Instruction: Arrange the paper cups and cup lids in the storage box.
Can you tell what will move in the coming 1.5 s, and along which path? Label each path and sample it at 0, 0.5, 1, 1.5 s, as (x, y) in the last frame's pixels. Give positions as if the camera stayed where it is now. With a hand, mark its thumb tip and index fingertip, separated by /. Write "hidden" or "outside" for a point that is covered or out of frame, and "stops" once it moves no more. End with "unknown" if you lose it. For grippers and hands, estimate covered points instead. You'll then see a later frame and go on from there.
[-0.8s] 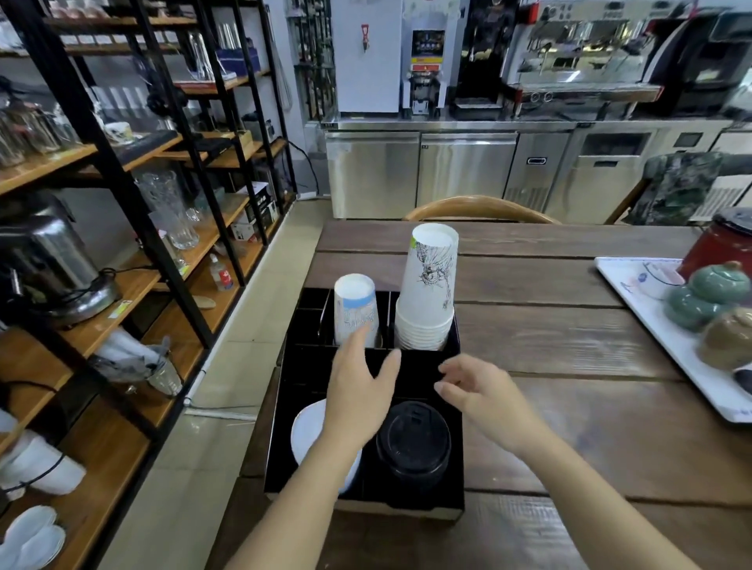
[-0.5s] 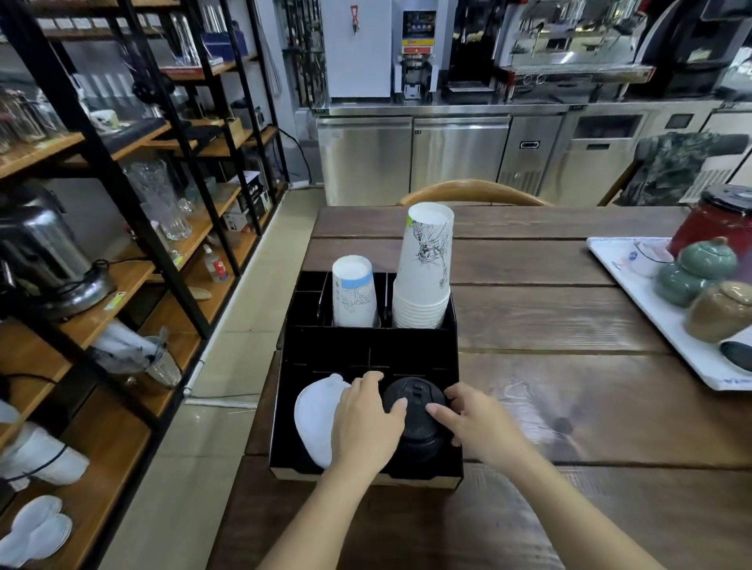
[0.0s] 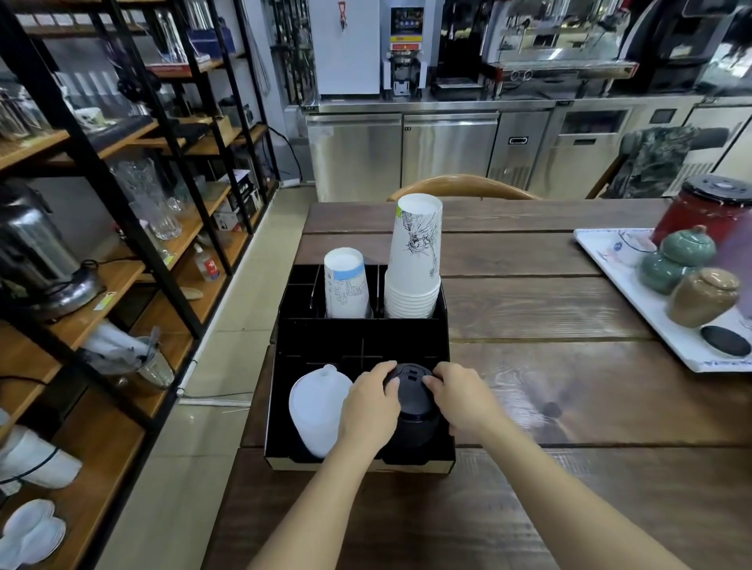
left hand: (396, 373)/(394, 353) (391, 379)/(389, 366) (311, 379)/(307, 356) (313, 398)/(300, 363)
right hand: (425, 373)/(434, 390) (420, 380)/(432, 382) (379, 365)/(384, 358) (334, 400)/(344, 377)

